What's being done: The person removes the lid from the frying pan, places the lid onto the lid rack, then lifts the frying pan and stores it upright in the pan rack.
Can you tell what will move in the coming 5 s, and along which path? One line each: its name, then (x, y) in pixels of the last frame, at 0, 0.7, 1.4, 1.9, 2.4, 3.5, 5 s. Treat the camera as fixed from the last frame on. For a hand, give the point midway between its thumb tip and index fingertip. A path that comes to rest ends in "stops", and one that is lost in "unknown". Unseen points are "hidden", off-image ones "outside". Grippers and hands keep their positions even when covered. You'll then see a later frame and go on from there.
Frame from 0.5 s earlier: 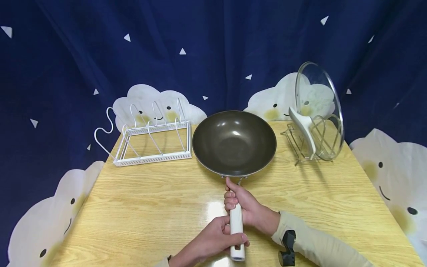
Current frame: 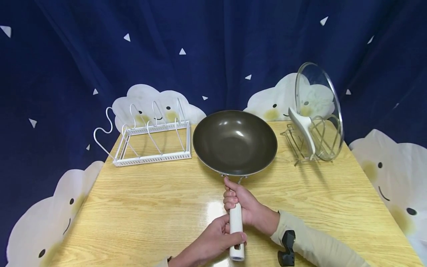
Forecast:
white frying pan with dark interior: (235, 145) (236, 146) (234, 141) (229, 129) (221, 121) (205, 93) (173, 70)
left hand: (247, 232) (245, 233) (240, 236) (235, 228) (229, 222) (217, 200) (193, 186)
right hand: (230, 183) (230, 186) (226, 184) (221, 173) (214, 166) (201, 146) (175, 131)

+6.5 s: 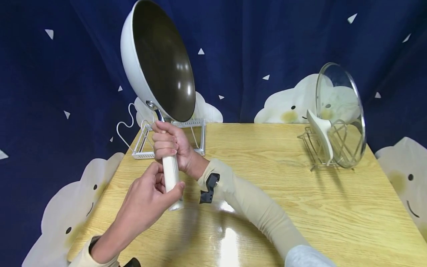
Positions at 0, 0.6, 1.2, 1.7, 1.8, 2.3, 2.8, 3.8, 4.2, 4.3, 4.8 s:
white frying pan with dark interior: (159, 65) (159, 69) (163, 77) (165, 83) (165, 84) (169, 86) (171, 89) (176, 92) (177, 95) (178, 96) (178, 100)
left hand: (179, 180) (180, 178) (181, 178) (184, 178) (184, 178) (186, 179) (188, 180) (194, 181) stops
right hand: (163, 127) (165, 129) (168, 131) (171, 133) (171, 133) (174, 134) (177, 135) (184, 137) (184, 139) stops

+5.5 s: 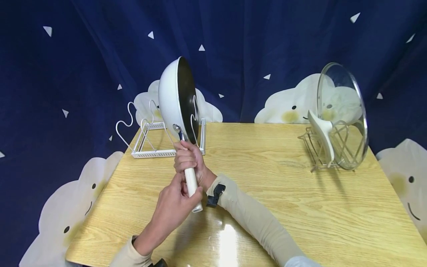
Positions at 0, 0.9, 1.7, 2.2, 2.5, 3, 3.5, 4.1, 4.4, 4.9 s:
left hand: (198, 187) (200, 189) (201, 190) (200, 191) (199, 193) (199, 193) (200, 194) stops
right hand: (188, 146) (189, 150) (190, 151) (190, 152) (188, 153) (188, 155) (186, 156) (186, 159) stops

